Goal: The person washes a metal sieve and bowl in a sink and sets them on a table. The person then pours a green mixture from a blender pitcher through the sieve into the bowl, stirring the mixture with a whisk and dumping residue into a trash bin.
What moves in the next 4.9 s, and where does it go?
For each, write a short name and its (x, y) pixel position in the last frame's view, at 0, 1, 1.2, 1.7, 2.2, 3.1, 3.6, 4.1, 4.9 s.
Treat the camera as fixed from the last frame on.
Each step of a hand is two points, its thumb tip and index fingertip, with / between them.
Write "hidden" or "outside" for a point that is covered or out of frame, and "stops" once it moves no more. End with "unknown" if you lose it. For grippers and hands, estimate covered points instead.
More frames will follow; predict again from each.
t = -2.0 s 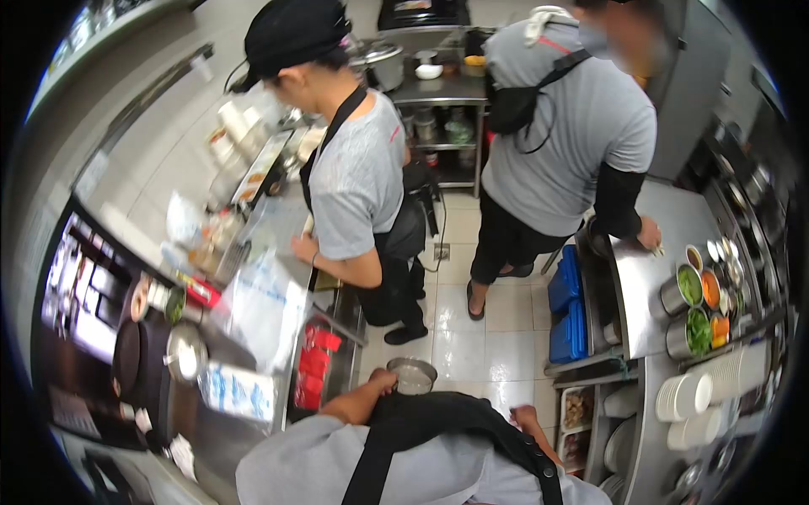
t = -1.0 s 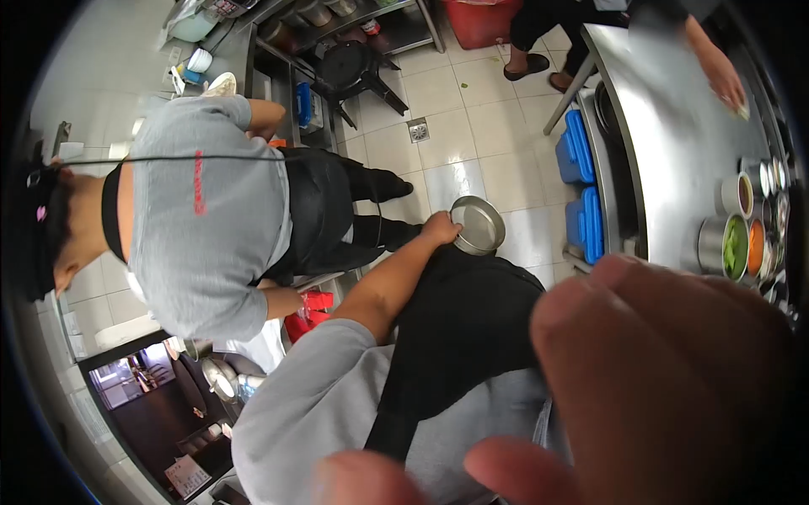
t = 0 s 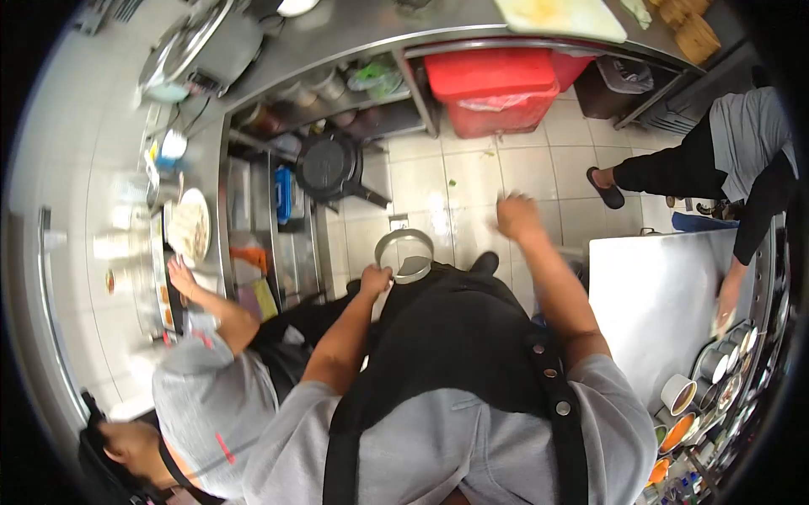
round metal sieve: (404, 255) (545, 1) outside outside hidden hidden hidden hidden hidden
left hand: (390, 270)/(385, 276) (530, 4)/(526, 12) (575, 24)/(569, 34) (679, 100)/(672, 99) (732, 124)/(728, 125) (732, 147)/(726, 142) (748, 151)/(743, 147) (739, 155)/(732, 149) unknown
right hand: (492, 215)/(494, 207) (568, 171)/(573, 179) (601, 167)/(601, 178) (642, 185)/(639, 194) (695, 168)/(690, 176) (736, 207)/(735, 210) (763, 187)/(760, 189) unknown

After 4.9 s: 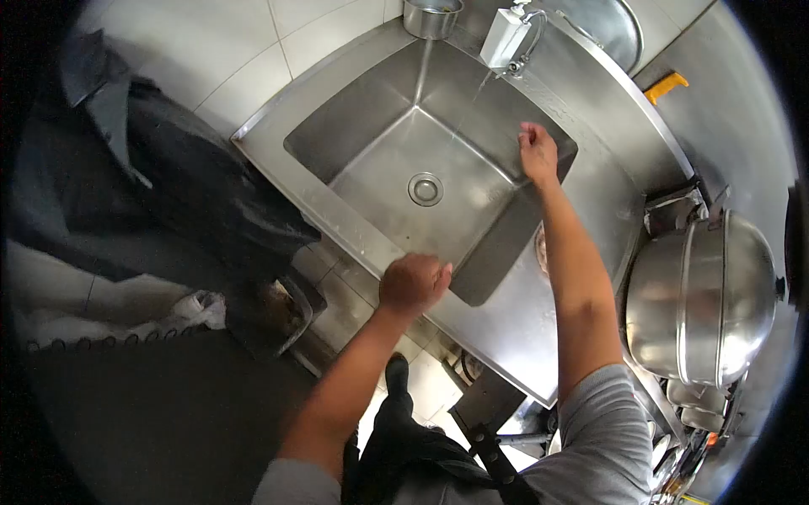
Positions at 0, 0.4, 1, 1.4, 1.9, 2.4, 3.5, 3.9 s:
smaller steel bowl: hidden hidden hidden hidden hidden hidden (400, 320) (378, 347)
left hand: (444, 266)/(429, 275) (445, 265)/(428, 279) (441, 265)/(426, 276) (371, 340)/(358, 335) (407, 427)/(394, 421) (396, 419)/(384, 414) (393, 348)/(400, 349) (372, 374)/(369, 375)
right hand: (523, 134)/(524, 127) (504, 98)/(497, 75) (480, 97)/(489, 82) (319, 346)/(321, 344) (452, 325)/(451, 324) (512, 265)/(501, 265) (438, 329)/(439, 332) (484, 288)/(481, 291)

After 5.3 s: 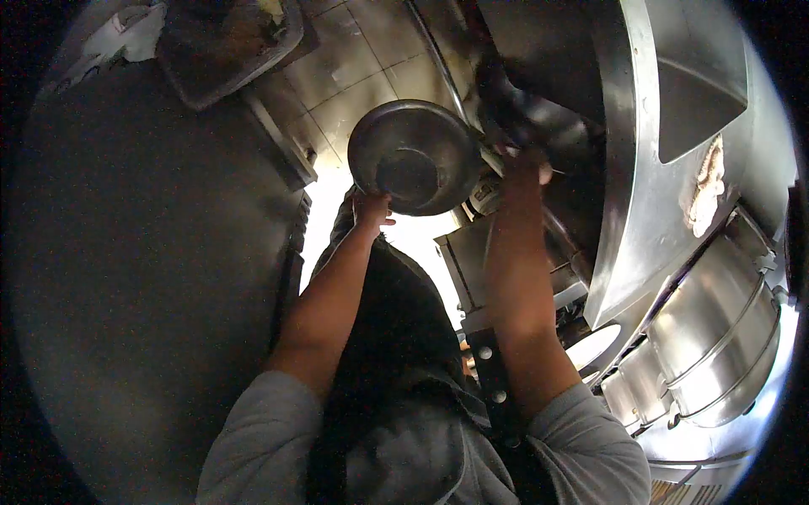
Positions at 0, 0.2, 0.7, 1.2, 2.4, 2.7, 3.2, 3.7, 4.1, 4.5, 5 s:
large steel mixing bowl: (528, 114) (453, 84) (387, 68) (416, 58) (357, 67) (383, 202) (617, 469) (624, 431) (636, 436) (711, 404) hidden
smaller steel bowl: (413, 158) (415, 164) (511, 130) (571, 124) hidden hidden hidden hidden hidden hidden hidden
left hand: (392, 195)/(380, 184) (402, 190)/(394, 184) (470, 159)/(465, 159) (515, 161)/(507, 161) (406, 195)/(423, 206) (493, 314)/(487, 315) (494, 362)/(484, 344) (490, 407)/(485, 396) (592, 468)/(588, 416) (645, 487)/(668, 413) unknown
right hand: (508, 145)/(501, 144) (479, 119)/(476, 120) (439, 106)/(437, 97) (478, 105)/(476, 97) (447, 130)/(440, 110) (483, 226)/(490, 183) (597, 456)/(619, 434) (589, 444)/(602, 431) (599, 454)/(612, 441) (656, 421)/(671, 394) unknown

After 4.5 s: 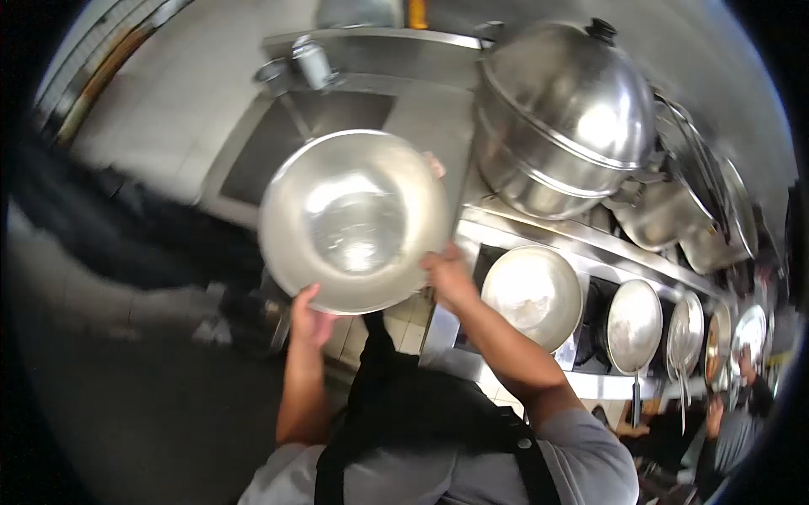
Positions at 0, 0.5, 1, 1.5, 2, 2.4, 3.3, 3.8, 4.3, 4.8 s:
large steel mixing bowl: (355, 221) (279, 149) (291, 144) (304, 133) (298, 136) (302, 139) (302, 142) (262, 134) (246, 130) (266, 154)
left hand: (303, 284)/(326, 266) (263, 182)/(271, 182) (270, 170)/(275, 173) (287, 162)/(295, 163) (281, 166)/(287, 166) (283, 169)/(288, 169) (283, 172)/(285, 169) (241, 166)/(232, 149) (218, 155)/(205, 145) (232, 168)/(227, 155)
right hand: (420, 255)/(419, 237) (332, 112)/(336, 109) (333, 91)/(336, 89) (335, 87)/(334, 77) (320, 93)/(321, 89) (302, 160)/(299, 161) (302, 166)/(300, 169) (334, 85)/(337, 79) (329, 104)/(330, 99) (326, 187)/(329, 175)

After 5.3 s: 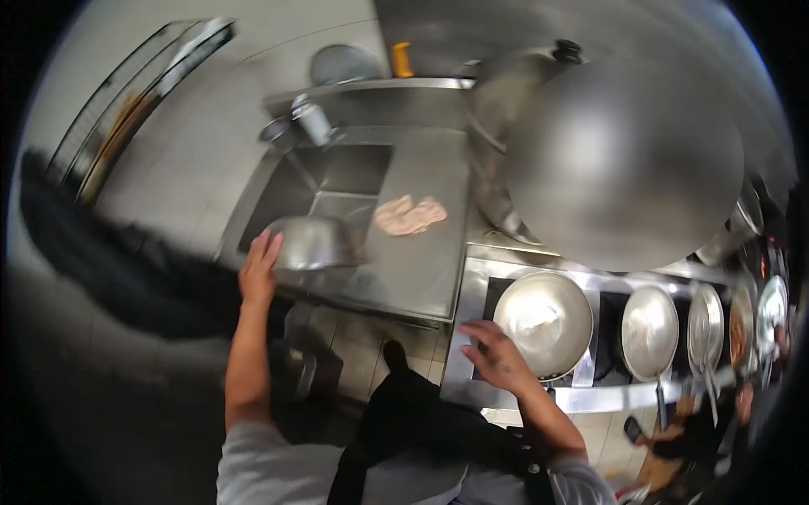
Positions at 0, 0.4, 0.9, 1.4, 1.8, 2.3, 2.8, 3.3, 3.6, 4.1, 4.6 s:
large steel mixing bowl: (313, 245) (325, 282) (344, 370) outside outside outside hidden hidden hidden hidden hidden
left hand: (266, 262)/(280, 238) (291, 309)/(295, 286) (311, 405)/(295, 396) outside outside unknown
right hand: (466, 350)/(465, 329) (523, 407)/(524, 390) (519, 464)/(515, 449) outside/(511, 503) outside outside outside unknown

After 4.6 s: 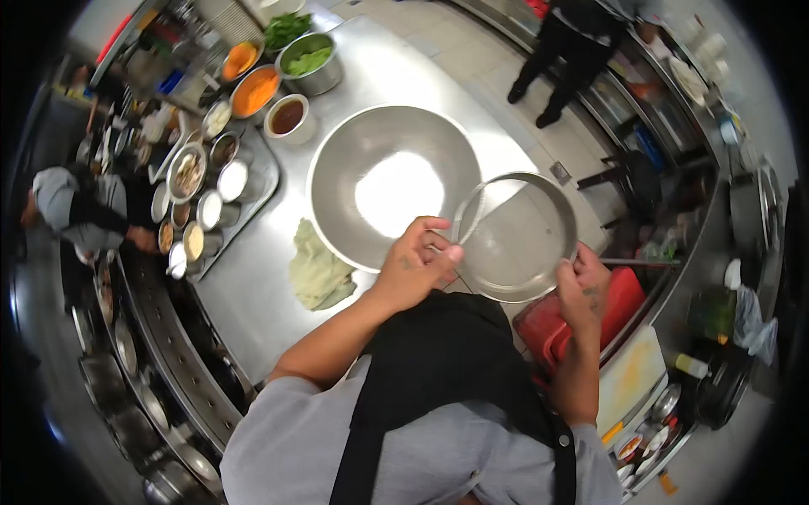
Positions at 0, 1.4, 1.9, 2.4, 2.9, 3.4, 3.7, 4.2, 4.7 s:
round metal sieve: (516, 237) (588, 168) (570, 170) (573, 165) (592, 169) (407, 169) (416, 170) (415, 178) (404, 177)
blender pitcher with green mixture: (713, 314) (713, 314) (713, 314) (713, 314) (713, 314) (723, 321) (714, 319) (711, 263) (591, 179)
plastic-wrapped blender lid: (755, 326) (744, 305) (761, 336) (636, 376) (625, 393) (625, 393) hidden hidden hidden
left hand: (458, 250)/(449, 227) (587, 172)/(576, 162) (561, 174)/(554, 174) (573, 166)/(567, 171) (590, 164)/(583, 166) (383, 199)/(380, 196) (378, 201)/(383, 205) (371, 195)/(378, 203) (352, 189)/(356, 190)
right hand: (563, 260)/(559, 238) (747, 306)/(752, 316) (770, 350)/(765, 346) (664, 395)/(661, 381) (714, 332)/(710, 332) (718, 305)/(715, 307) (715, 327)/(710, 326) (724, 307)/(711, 319) (662, 225)/(655, 247)

